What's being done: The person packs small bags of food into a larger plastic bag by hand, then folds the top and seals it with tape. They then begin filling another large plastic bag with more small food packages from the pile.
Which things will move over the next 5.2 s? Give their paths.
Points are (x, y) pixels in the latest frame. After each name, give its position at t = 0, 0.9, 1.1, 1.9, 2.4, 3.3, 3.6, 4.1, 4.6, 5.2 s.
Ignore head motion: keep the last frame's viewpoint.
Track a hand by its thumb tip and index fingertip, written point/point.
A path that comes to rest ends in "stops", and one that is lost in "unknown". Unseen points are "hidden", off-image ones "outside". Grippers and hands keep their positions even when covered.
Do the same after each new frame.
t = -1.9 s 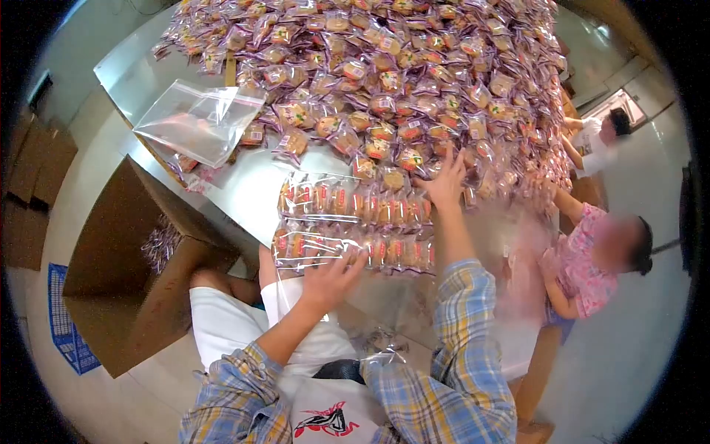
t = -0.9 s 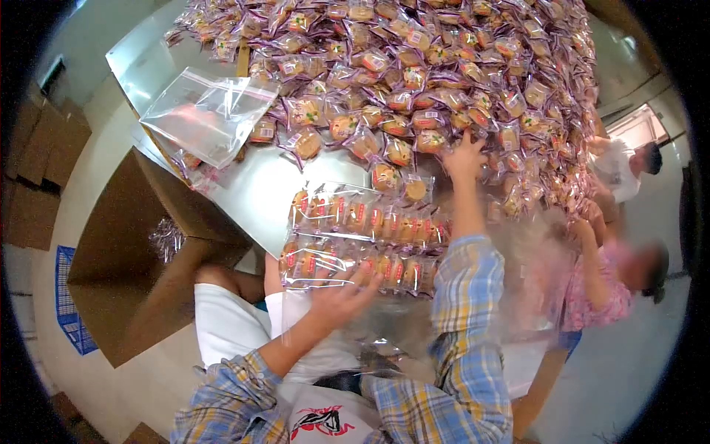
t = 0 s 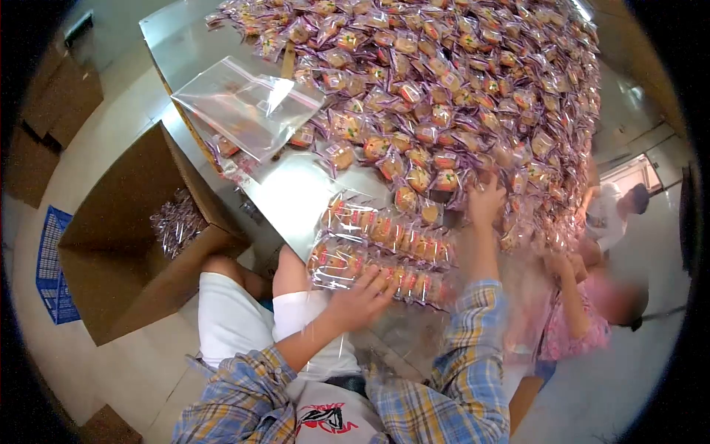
large clear plastic bag with rows of snacks: (383, 266) (381, 267) (380, 267) (380, 271) (396, 267) (407, 287) (407, 287) (407, 289) (404, 285) (403, 281)
purple-wrapped snack cake: hidden hidden hidden hidden hidden (393, 339) (358, 381) (352, 321) (353, 311) (350, 305)
handful of purple-wrapped snack cakes: (484, 186) (487, 189) (492, 180) (493, 186) (506, 211) (426, 340) (433, 361) (389, 375) (388, 361) (411, 335)
left hand: (383, 303)/(393, 283) (379, 298)/(393, 285) (378, 299)/(391, 287) (378, 305)/(391, 290) (389, 298)/(405, 280) (402, 358)/(402, 331) (349, 377)/(349, 363) (362, 334)/(342, 303) (360, 333)/(339, 309) (357, 343)/(340, 314)
right hand: (470, 184)/(492, 172) (466, 180)/(512, 178) (474, 165)/(516, 174) (491, 184)/(503, 182) (514, 200)/(517, 194) (423, 345)/(434, 326) (441, 372)/(456, 344) (402, 376)/(404, 354) (397, 351)/(402, 329) (401, 338)/(424, 328)

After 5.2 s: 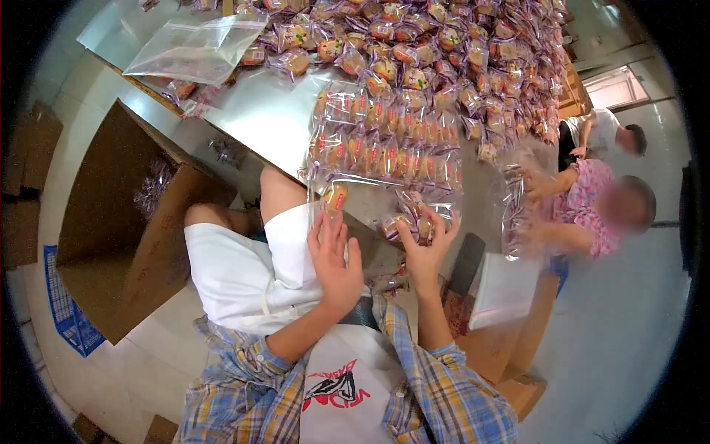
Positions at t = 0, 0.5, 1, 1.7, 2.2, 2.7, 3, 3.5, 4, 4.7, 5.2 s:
purple-wrapped snack cake: (335, 198) (326, 197) (327, 202) (353, 232) (346, 220) (347, 211) (331, 207) (314, 203) (314, 199) (305, 187) (311, 189)
handful of purple-wrapped snack cakes: (410, 222) (383, 232) (379, 227) (382, 203) (396, 203) (396, 207) (378, 208) (357, 204) (352, 206) (343, 198) (350, 200)
left hand: (352, 240)/(326, 210) (346, 250)/(309, 218) (346, 258)/(311, 219) (356, 268)/(364, 247) (348, 249)/(355, 227) (348, 242)/(357, 219) (332, 231)/(336, 218) (320, 217)/(305, 202) (320, 224)/(307, 201) (319, 221)/(315, 214) (335, 222)/(341, 195)
right hand: (400, 227)/(423, 212) (360, 247)/(376, 228) (372, 252)/(385, 239) (366, 220)/(380, 208) (392, 217)/(401, 209) (376, 214)/(392, 194) (372, 218)/(382, 202) (354, 222)/(372, 190) (346, 223)/(356, 180) (338, 214)/(356, 189) (353, 222)/(355, 191)

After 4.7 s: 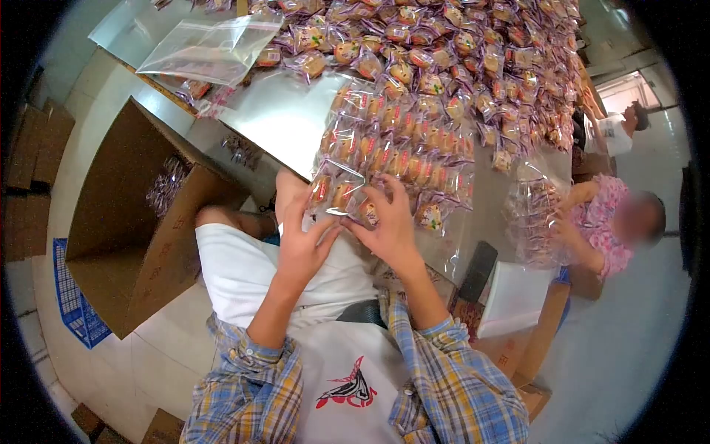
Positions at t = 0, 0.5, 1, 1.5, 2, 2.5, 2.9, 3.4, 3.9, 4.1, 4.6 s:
purple-wrapped snack cake: (319, 192) (326, 194) (327, 194) (324, 197) (325, 197) (326, 197) (331, 197) stops
purple-wrapped snack cake: hidden hidden (384, 212) (388, 209) (398, 214) (402, 222) (379, 208) (373, 209) (372, 205) stops
purple-wrapped snack cake: hidden hidden hidden hidden hidden (417, 267) (390, 249) (393, 261) (405, 236) (393, 219) (386, 237)
left hand: (332, 226)/(329, 219) (349, 228)/(355, 202) (342, 216)/(341, 198) (347, 218)/(345, 201) (348, 222)/(342, 205) (348, 221)/(340, 209) (349, 220)/(343, 215) (356, 229)/(361, 206) (360, 229)/(363, 212) (361, 227)/(360, 212) (358, 227)/(356, 213)
right hand: (351, 220)/(371, 196) (367, 228)/(370, 198) (378, 228)/(385, 189) (384, 227)/(395, 189) (384, 227)/(404, 200) (419, 213)/(408, 206) (400, 199)/(406, 195) (375, 217)/(382, 196) (442, 217)/(444, 203) (418, 225)/(433, 201) (378, 257)/(396, 224)

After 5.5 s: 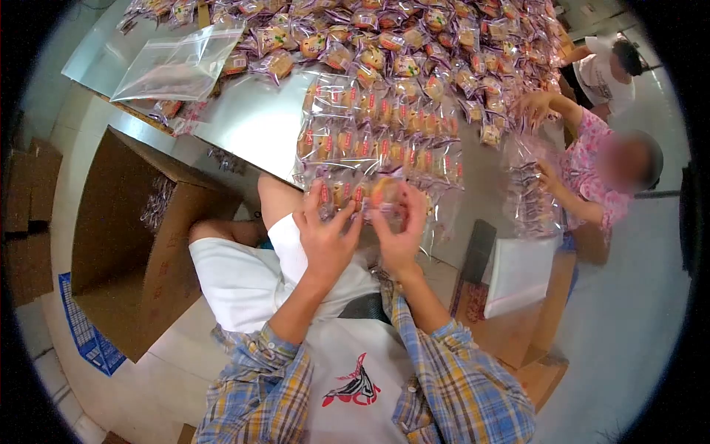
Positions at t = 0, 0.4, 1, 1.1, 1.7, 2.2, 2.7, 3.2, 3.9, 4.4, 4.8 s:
large clear plastic bag with rows of snacks: (379, 152) (396, 145) (400, 151) (400, 151) (404, 152) (405, 152) (403, 151) (401, 150) (398, 148) (392, 150) (392, 152)
purple-wrapped snack cake: (323, 194) (343, 178) (346, 181) (350, 178) (368, 164) stops
purple-wrapped snack cake: (358, 198) (376, 187) (382, 193) (382, 193) (382, 193) (382, 193) (379, 188) (377, 183) (373, 178) hidden hidden
purple-wrapped snack cake: (384, 194) (405, 208) (407, 199) (401, 192) (397, 195) (399, 196) (393, 191) (391, 188) (388, 186) hidden hidden
purple-wrapped snack cake: (430, 199) (430, 199) (430, 199) (430, 199) (430, 199) (430, 199) (429, 202) (409, 212) (398, 201) (375, 201) hidden
left hand: (355, 217)/(350, 205) (379, 198)/(376, 185) (333, 214)/(340, 192) (333, 211)/(341, 189) (370, 235)/(383, 220) (375, 249)/(390, 232) (384, 222)/(399, 202) (382, 220)/(397, 200) (384, 213)/(398, 188) (384, 220)/(393, 186) (386, 216)/(391, 188)
right hand: (372, 215)/(401, 183) (416, 216)/(424, 196) (373, 227)/(402, 187) (366, 224)/(393, 185) (381, 218)/(400, 183) (394, 217)/(408, 186) (421, 214)/(431, 191) (405, 218)/(421, 197) (402, 217)/(419, 182) (392, 233)/(401, 195) (486, 131)/(506, 116)

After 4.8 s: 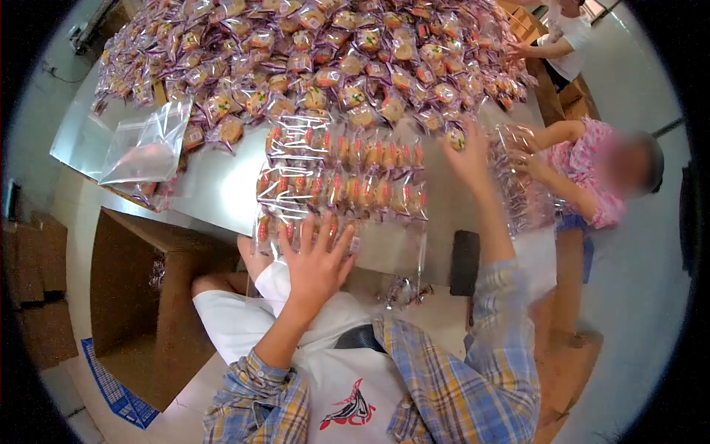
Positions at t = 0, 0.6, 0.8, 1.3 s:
large clear plastic bag with rows of snacks: (342, 193) (337, 188) (336, 190) (327, 189)
handful of purple-wrapped snack cakes: (457, 140) (432, 123) (436, 104) (385, 106)
right hand: (440, 142)/(460, 119) (419, 131)/(431, 107) (415, 111)/(429, 86) (340, 121)/(374, 81)

